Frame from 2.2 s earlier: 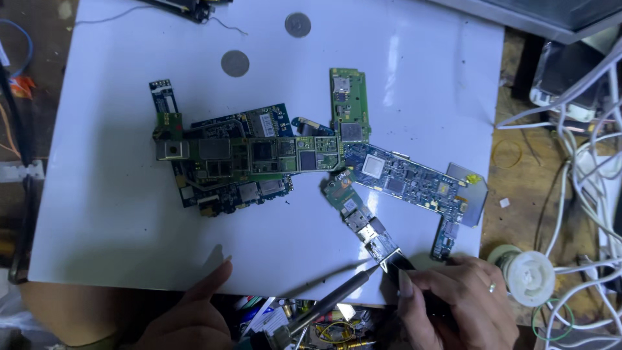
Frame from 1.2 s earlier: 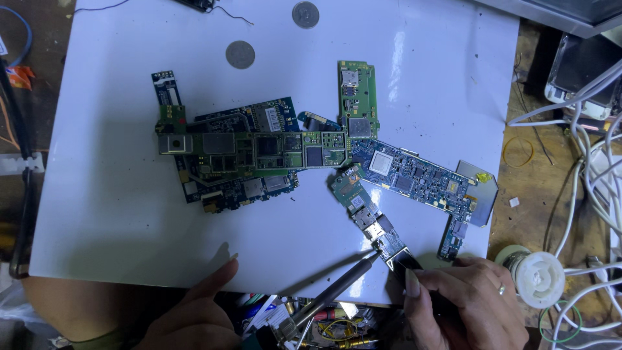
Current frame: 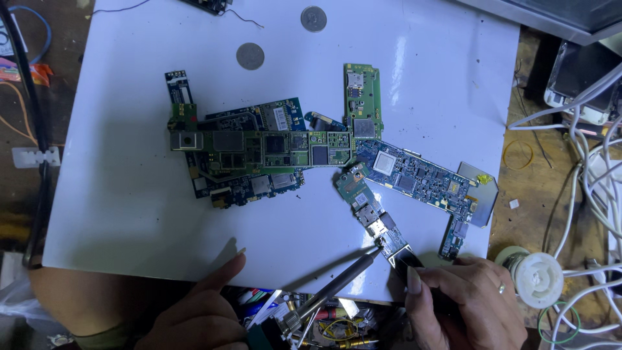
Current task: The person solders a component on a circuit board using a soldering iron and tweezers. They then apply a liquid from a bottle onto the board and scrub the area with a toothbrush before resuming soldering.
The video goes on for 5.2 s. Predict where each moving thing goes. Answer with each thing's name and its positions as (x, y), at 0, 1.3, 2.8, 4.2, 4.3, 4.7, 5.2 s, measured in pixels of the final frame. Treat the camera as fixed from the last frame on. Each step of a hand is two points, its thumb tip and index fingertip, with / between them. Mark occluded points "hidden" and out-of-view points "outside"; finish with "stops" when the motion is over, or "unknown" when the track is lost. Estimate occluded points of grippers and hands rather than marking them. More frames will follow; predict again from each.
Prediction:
left hand: (247, 330)/(240, 349) (251, 340)/outside (244, 340)/(241, 328) (251, 339)/(247, 328) (247, 339)/(239, 326) (250, 334)/(242, 323) (247, 339)/(236, 328)

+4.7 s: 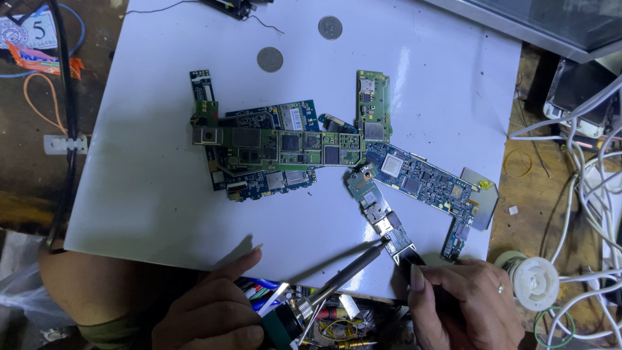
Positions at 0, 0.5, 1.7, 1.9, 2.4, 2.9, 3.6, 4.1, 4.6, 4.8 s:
left hand: (260, 329)/(254, 318) (256, 334)/(248, 321) (284, 328)/(256, 321) (284, 327)/(261, 325) (289, 336)/(266, 330) (275, 330)/(253, 321) (281, 335)/(260, 327) (282, 335)/(259, 325) (273, 332)/(253, 324) (275, 338)/(253, 325)

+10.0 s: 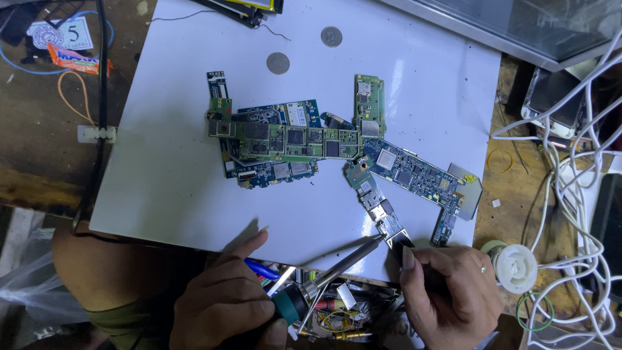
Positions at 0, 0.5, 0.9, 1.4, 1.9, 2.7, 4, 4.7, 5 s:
left hand: (286, 309)/(267, 302) (287, 311)/(268, 304) (279, 304)/(262, 299) (275, 302)/(257, 300) (283, 307)/(264, 299) (281, 305)/(263, 303) (286, 310)/(267, 303) (283, 308)/(266, 304) (281, 306)/(263, 305)

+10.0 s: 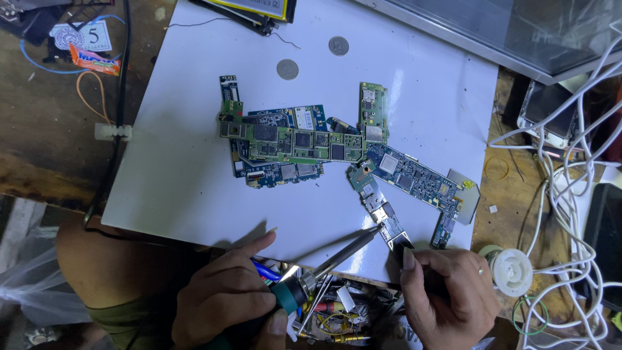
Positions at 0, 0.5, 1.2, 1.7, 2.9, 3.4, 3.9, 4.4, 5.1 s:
left hand: (285, 300)/(266, 300) (288, 303)/(268, 297) (285, 301)/(266, 298) (287, 302)/(266, 298) (287, 302)/(269, 298) (292, 303)/(275, 296) (292, 303)/(276, 300) (295, 306)/(280, 302) (290, 304)/(275, 301)

